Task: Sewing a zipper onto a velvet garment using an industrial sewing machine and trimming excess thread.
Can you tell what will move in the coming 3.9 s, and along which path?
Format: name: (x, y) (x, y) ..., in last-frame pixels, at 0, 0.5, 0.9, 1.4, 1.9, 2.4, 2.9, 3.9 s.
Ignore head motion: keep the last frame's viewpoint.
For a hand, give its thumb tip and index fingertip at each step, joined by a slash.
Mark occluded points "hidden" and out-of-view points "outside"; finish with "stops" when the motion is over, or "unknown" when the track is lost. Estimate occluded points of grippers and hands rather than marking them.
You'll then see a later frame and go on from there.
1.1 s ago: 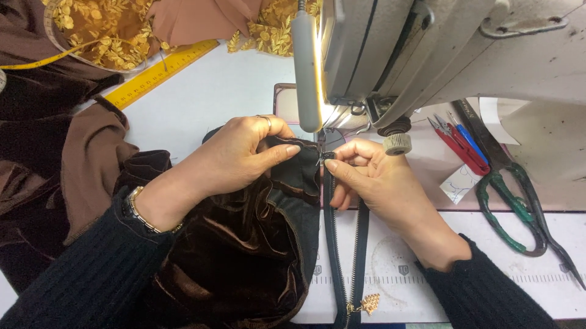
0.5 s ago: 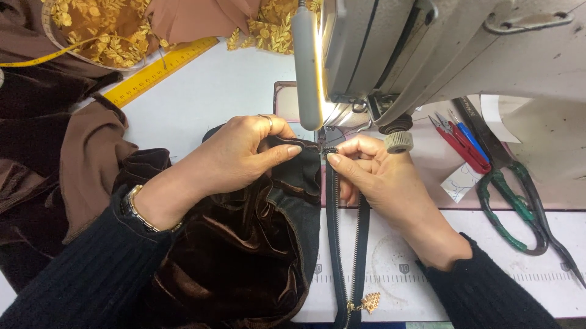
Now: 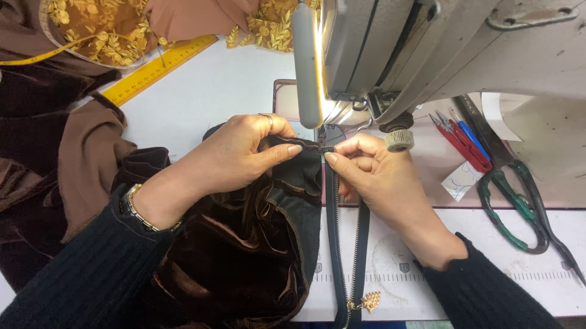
left hand: (290, 149)/(292, 155) (292, 149)/(294, 154) (293, 149)/(294, 155) (290, 148)/(293, 155) (295, 148)/(297, 154) (295, 149)/(297, 154) (312, 162)/(299, 147) (307, 161)/(299, 157)
right hand: (329, 161)/(329, 161) (328, 156)/(325, 154) (327, 157)/(322, 156) (329, 157)/(332, 152) (324, 160)/(321, 154) (321, 160)/(314, 155) (321, 159)/(318, 164) (322, 159)/(322, 167)

